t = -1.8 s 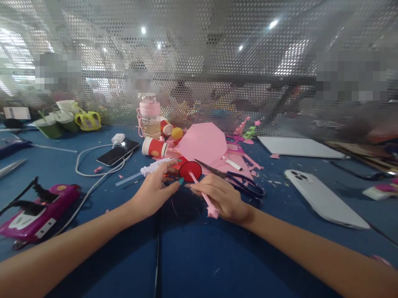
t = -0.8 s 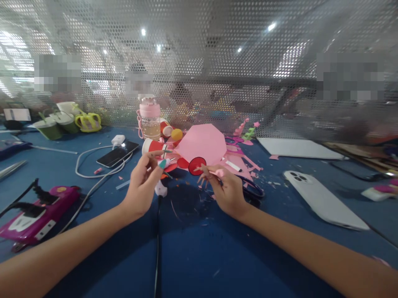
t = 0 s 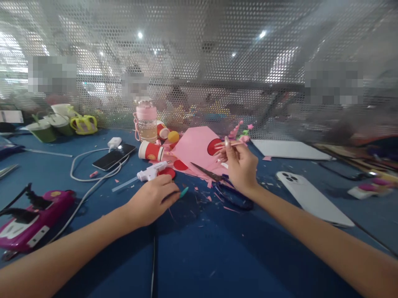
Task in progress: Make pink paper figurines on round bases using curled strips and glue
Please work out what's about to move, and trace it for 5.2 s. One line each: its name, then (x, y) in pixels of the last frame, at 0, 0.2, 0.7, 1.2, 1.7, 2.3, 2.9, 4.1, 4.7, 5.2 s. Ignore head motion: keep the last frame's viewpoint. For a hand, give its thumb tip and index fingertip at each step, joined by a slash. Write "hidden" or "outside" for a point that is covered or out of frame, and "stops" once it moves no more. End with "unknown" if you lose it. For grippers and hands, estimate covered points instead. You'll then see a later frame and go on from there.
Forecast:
pink star-topped paper stick on round red base: (221, 147) (223, 147) (227, 145) (228, 144) (203, 168) (197, 175) (197, 177) (194, 177) stops
left hand: (179, 191)/(181, 197) (178, 195)/(182, 197) (179, 186)/(174, 204) (153, 161)/(152, 173) (175, 184)/(167, 165) (188, 194)/(182, 173) (185, 194)/(181, 173) (186, 191)/(185, 176) (187, 188)/(183, 172) (183, 194)/(178, 171)
right hand: (227, 143)/(221, 149) (228, 141)/(222, 148) (232, 137)/(228, 147) (234, 135)/(230, 146) (208, 147)/(206, 160) (189, 179)/(192, 180) (193, 179)/(193, 184) (191, 174)/(193, 167) (186, 179)/(186, 180) (187, 179)/(187, 173)

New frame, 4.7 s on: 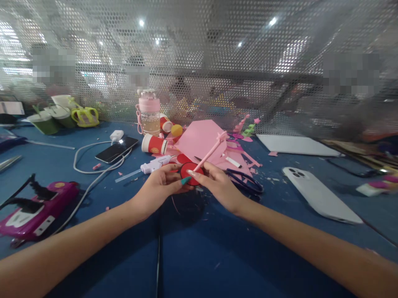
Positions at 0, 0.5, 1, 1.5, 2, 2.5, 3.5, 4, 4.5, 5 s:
pink star-topped paper stick on round red base: (197, 168) (199, 168) (200, 171) (201, 171) (203, 167) (205, 165) (201, 168) (194, 182) (186, 180) (183, 179)
left hand: (192, 181)/(188, 166) (187, 188)/(181, 164) (183, 184)/(182, 169) (184, 188)/(183, 174) (191, 194)/(179, 158) (183, 185)/(179, 196) (190, 190)/(181, 159) (191, 180)/(185, 158) (188, 182)/(190, 178) (185, 179)/(184, 175)
right hand: (190, 172)/(190, 173) (192, 172)/(191, 167) (193, 173)/(192, 168) (193, 174)/(193, 171) (194, 170)/(193, 162) (196, 167)/(194, 161) (195, 172)/(195, 165) (185, 193)/(180, 181) (195, 193)/(184, 185) (188, 188)/(180, 183)

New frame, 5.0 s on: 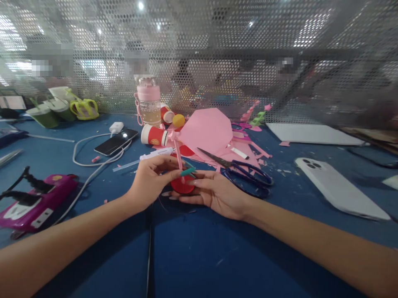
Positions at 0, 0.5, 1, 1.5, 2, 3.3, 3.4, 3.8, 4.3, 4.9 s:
pink star-topped paper stick on round red base: (182, 171) (181, 170) (181, 170) (187, 177) (191, 182) (186, 173) (184, 172) (186, 175) (184, 178) (188, 186)
left hand: (185, 171)/(183, 167) (183, 170)/(182, 167) (185, 170)/(183, 167) (190, 179)/(190, 176) (191, 183)/(195, 182) (186, 175)/(187, 172) (186, 173)/(185, 167) (190, 179)/(188, 165) (191, 187)/(190, 170) (189, 193)/(189, 174)
right hand: (187, 181)/(179, 175) (190, 178)/(179, 174) (188, 179)/(179, 174) (185, 190)/(178, 178) (188, 196)/(177, 184) (186, 200)/(178, 184) (185, 194)/(178, 183) (183, 194)/(178, 186) (190, 202)/(183, 189) (201, 172)/(186, 172)

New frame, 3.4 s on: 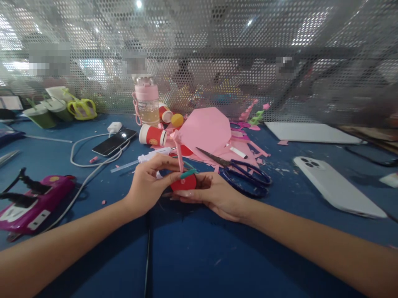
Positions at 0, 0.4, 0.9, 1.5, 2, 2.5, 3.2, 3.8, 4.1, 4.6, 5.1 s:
pink star-topped paper stick on round red base: (182, 172) (184, 175) (182, 179) (186, 186) (188, 190) (188, 187) (195, 162) (199, 155) (196, 152) (190, 154) (183, 169)
left hand: (183, 173)/(183, 168) (188, 179)/(186, 166) (189, 187)/(188, 170) (187, 193)/(187, 174) (187, 193)/(191, 174) (189, 191)/(189, 175) (178, 168)/(178, 156) (171, 170)/(165, 180) (178, 176)/(177, 149) (181, 190)/(190, 157) (182, 182)/(184, 163)
right hand: (183, 195)/(176, 184) (181, 194)/(176, 187) (187, 202)/(180, 189) (199, 172)/(184, 172) (205, 160)/(187, 174) (194, 167)/(188, 177) (192, 165)/(190, 166) (196, 157)/(195, 160) (191, 154)/(191, 160) (186, 156)/(187, 162) (191, 175)/(187, 171)

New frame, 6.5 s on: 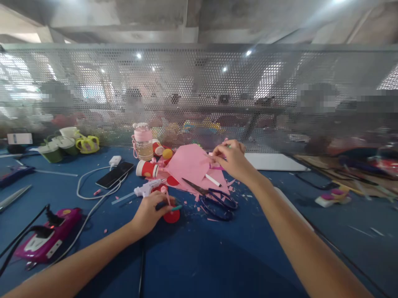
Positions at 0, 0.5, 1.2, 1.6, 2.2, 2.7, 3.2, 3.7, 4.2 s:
pink star-topped paper stick on round red base: (170, 208) (175, 196) (175, 182) stops
pink paper strip: (213, 156) (207, 164) (211, 179) (201, 175) (189, 170) (187, 167) (186, 164) (186, 181) (185, 179)
left hand: (171, 205)/(174, 202) (177, 190)/(178, 190) (176, 168)/(171, 149) (189, 174)/(194, 153) (175, 163)/(165, 171) (190, 183)/(186, 185) (176, 176)/(185, 171) (172, 161)/(172, 160) (174, 163)/(175, 167)
right hand: (207, 155)/(212, 159) (206, 165)/(208, 167) (204, 154)/(208, 154) (198, 158)/(198, 165) (200, 174)/(205, 184) (184, 166)/(182, 176) (194, 157)/(187, 157) (187, 160)/(179, 163) (179, 171)/(179, 176)

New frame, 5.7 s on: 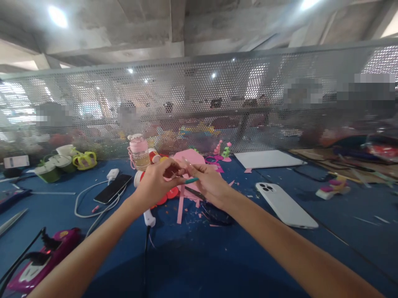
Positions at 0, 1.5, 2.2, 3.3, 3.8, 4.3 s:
pink paper strip: (182, 197) (172, 182) (181, 173) (163, 202) (177, 183) (179, 181)
left hand: (186, 177)/(182, 173) (171, 190)/(167, 192) (175, 188)/(180, 186) (183, 183)/(189, 186) (174, 172)/(172, 182) (168, 174)/(165, 182)
right hand: (182, 163)/(179, 174) (181, 186)/(183, 194) (188, 182)/(179, 181) (185, 185)/(184, 189) (180, 190)/(180, 194) (181, 187)/(179, 189)

